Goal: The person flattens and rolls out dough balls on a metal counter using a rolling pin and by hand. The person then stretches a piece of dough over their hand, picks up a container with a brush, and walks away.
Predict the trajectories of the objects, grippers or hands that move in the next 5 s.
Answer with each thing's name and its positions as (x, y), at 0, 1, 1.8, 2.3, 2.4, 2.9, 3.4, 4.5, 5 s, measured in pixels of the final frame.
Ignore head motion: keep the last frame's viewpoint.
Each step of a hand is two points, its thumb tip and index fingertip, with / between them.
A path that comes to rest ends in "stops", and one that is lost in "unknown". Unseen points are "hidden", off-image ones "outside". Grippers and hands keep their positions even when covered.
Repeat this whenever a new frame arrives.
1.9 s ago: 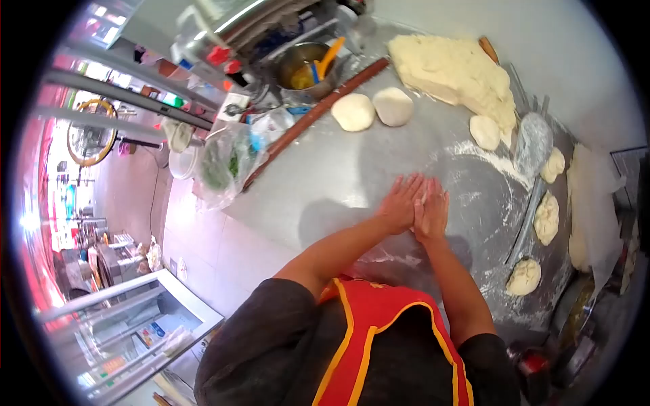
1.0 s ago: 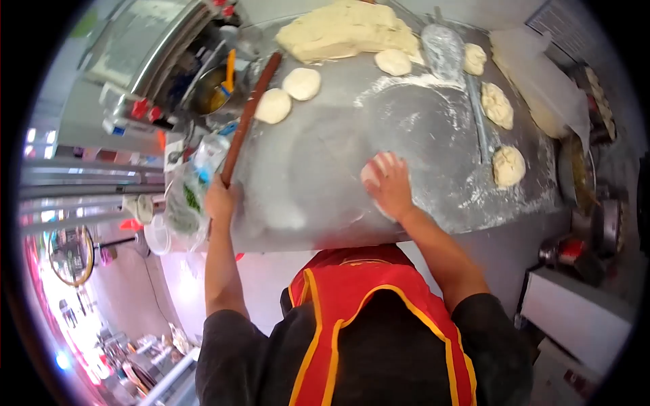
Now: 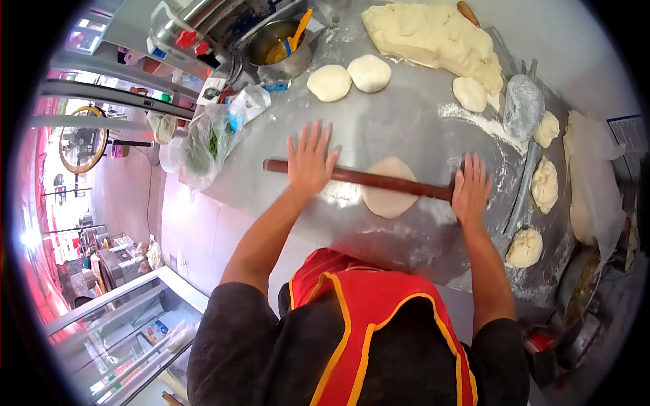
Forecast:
long wooden rolling pin: (371, 181) (367, 204) (352, 215) (365, 151) (364, 152) (359, 184) (355, 199) (361, 156) (360, 190)
left hand: (336, 152)/(325, 125) (328, 207)/(325, 186) (311, 221)/(306, 202) (320, 111)/(303, 87) (319, 116)/(303, 92) (316, 176)/(300, 153) (307, 210)/(305, 192) (323, 129)/(308, 101) (315, 192)/(306, 168)
right hand: (460, 172)/(470, 155) (437, 212)/(448, 192) (426, 223)/(434, 207) (438, 113)/(448, 94) (434, 120)/(443, 99) (425, 179)/(437, 156) (409, 185)/(422, 162) (434, 127)/(442, 109) (428, 200)/(436, 180)

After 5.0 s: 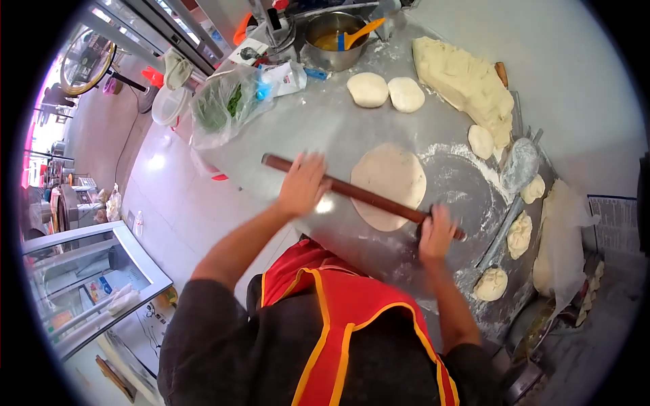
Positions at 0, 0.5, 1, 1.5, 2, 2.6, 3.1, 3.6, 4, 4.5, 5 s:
long wooden rolling pin: (366, 197) (356, 231) (321, 184) (324, 186) (362, 230) (303, 143) (304, 142) (304, 142) (304, 142) (302, 142) (361, 245)
herb-flecked dough round: (389, 186) (389, 186) (389, 186) (389, 186) (389, 186) (386, 188) (356, 203) (442, 181) (426, 205) (397, 213) (398, 202)
left hand: (325, 186)/(324, 161) (307, 228)/(309, 208) (265, 237)/(257, 231) (275, 239)/(263, 235) (324, 275)/(307, 272) (285, 202)/(275, 201) (348, 196)/(332, 168) (433, 155)/(427, 154) (408, 204)/(405, 205) (283, 176)/(269, 164) (316, 264)/(314, 251)
right hand: (426, 222)/(436, 206) (418, 253)/(425, 236) (337, 120)/(339, 95) (341, 130)/(341, 105) (382, 187)/(382, 163) (410, 185)/(421, 187) (362, 218)/(370, 213) (467, 197)/(468, 196) (439, 237)/(437, 233) (405, 219)/(422, 197) (412, 241)/(421, 218)

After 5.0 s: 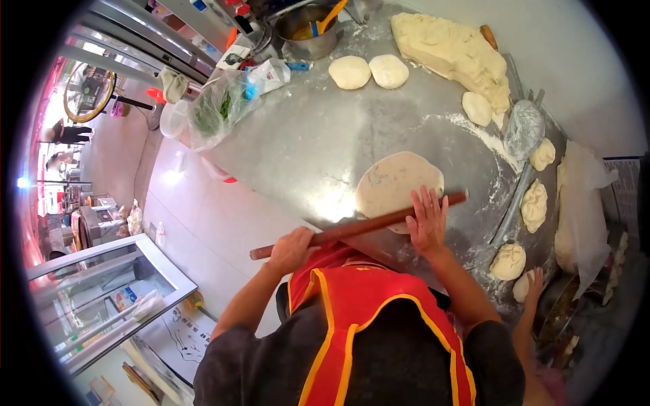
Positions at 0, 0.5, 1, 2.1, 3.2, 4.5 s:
long wooden rolling pin: (361, 226) (347, 204) (337, 184) (387, 211) (412, 201) (461, 180)
herb-flecked dough round: (398, 190) (398, 190) (398, 190) (398, 190) (398, 190) (397, 175)
left hand: (316, 249)/(312, 236) (292, 238)/(283, 227) (285, 231)/(273, 226) (374, 203)/(378, 179) (409, 178)/(421, 161) (376, 190)/(382, 193)
right hand: (410, 217)/(416, 192) (390, 185)/(393, 160) (368, 141)/(365, 115) (421, 280)/(430, 269) (419, 286)/(432, 274) (423, 179)/(429, 178)

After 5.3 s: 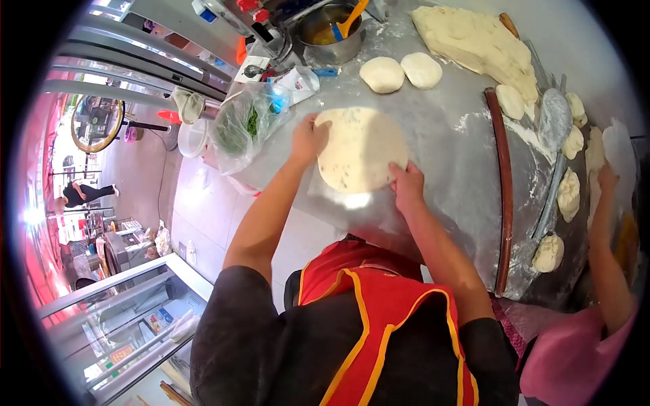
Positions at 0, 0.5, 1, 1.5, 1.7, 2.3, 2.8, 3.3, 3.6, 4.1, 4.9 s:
long wooden rolling pin: (506, 185) (508, 181) (433, 214) (454, 210) (482, 210) (479, 213) (445, 209) (411, 206) (416, 184) (417, 165) (383, 114)
herb-flecked dough round: (361, 149) (434, 180) (446, 175) (446, 175) (446, 175) (446, 175) (446, 175) (446, 175) (446, 175) (446, 175) (433, 168)
left hand: (329, 127)/(324, 120) (419, 167)/(414, 138) (433, 198)/(438, 167) (458, 197)/(471, 169) (515, 197)/(521, 167) (508, 200)/(516, 171) (471, 193)/(478, 162) (356, 171)/(369, 152) (353, 183)/(347, 157) (362, 158)/(357, 128) (371, 157)/(370, 143)
right hand: (389, 165)/(391, 161) (504, 229)/(520, 223) (440, 277)/(451, 269) (452, 298)/(458, 291) (464, 296)/(470, 291) (459, 297)/(466, 294) (433, 292)/(442, 289) (453, 257)/(461, 247) (467, 188)/(479, 166) (469, 157)/(479, 133) (446, 170)/(448, 164)

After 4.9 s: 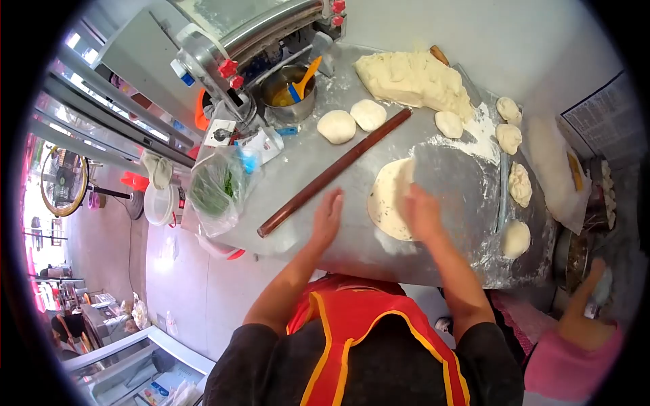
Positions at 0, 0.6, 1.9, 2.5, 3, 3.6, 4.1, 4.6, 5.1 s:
long wooden rolling pin: (335, 170) (335, 170) (335, 170) (335, 170) (335, 170) (333, 168) (381, 229) (387, 203) (388, 232)
herb-flecked dough round: (394, 199) (348, 77) (400, 75) stops
dough round: (449, 124) (449, 124) (408, 221) (398, 164) (408, 207) (401, 211) (413, 210) stops
left hand: (341, 200)/(337, 188) (399, 60)/(390, 56) (407, 225)/(400, 203) (400, 165)/(393, 147) (417, 208)/(416, 184) (322, 187)/(313, 170) (355, 240)/(355, 226) (364, 177)/(359, 153) (366, 238)/(355, 209)
right hand: (406, 197)/(407, 192) (461, 197)/(466, 186) (422, 201)/(425, 183) (416, 167)/(416, 156) (412, 199)/(417, 178) (397, 215)/(402, 195) (454, 225)/(457, 205) (457, 181)/(463, 168) (452, 231)/(462, 212)

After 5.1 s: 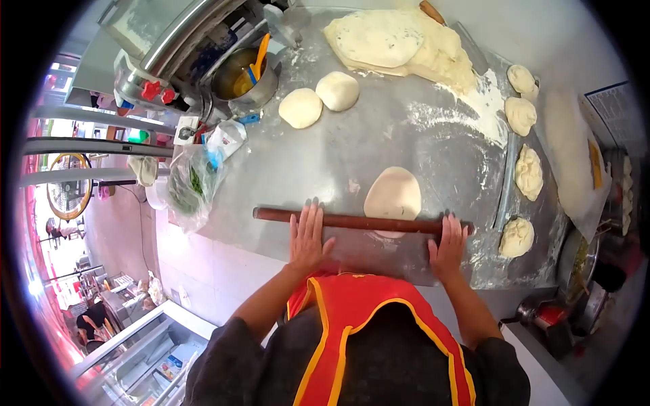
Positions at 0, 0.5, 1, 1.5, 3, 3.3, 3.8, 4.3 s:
long wooden rolling pin: (364, 222) (365, 210) (349, 235) (351, 200) (355, 173) (355, 189) (356, 247) (362, 253)
dough round: (393, 200) (393, 200) (347, 202) (363, 192) (363, 192) (363, 192) (397, 181) (377, 155)
left hand: (333, 234)/(318, 204) (331, 225)/(331, 211) (320, 251)/(320, 243) (321, 194)/(310, 169) (329, 141)/(316, 113) (322, 194)/(318, 170) (329, 264)/(326, 247) (335, 269)/(332, 254)
right hand: (434, 231)/(448, 209) (420, 196)/(430, 174) (360, 175)/(367, 167) (431, 200)/(440, 181) (439, 155)/(450, 135) (418, 178)/(431, 158) (425, 161)/(426, 148) (365, 177)/(368, 170)

